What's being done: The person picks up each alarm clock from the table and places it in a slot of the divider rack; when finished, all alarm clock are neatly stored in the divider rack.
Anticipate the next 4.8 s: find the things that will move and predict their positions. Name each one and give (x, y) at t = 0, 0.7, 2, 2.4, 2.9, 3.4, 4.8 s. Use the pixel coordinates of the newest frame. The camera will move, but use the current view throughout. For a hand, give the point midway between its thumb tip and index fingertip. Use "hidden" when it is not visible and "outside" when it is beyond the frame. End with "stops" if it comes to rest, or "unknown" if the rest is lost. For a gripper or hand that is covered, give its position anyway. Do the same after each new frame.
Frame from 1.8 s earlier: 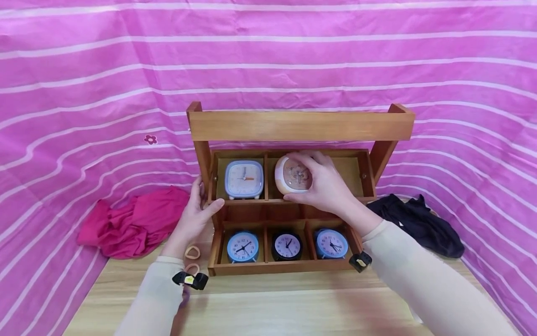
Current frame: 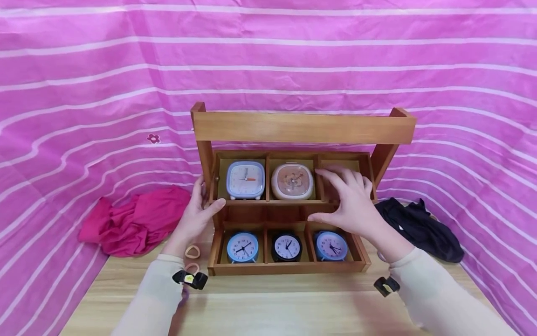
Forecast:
white square alarm clock: hidden (412, 301) (418, 299) (423, 301) (419, 278) (398, 221) (342, 177)
right hand: (311, 196) (337, 222) (400, 300) (410, 304) (406, 279) (384, 225) (330, 179)

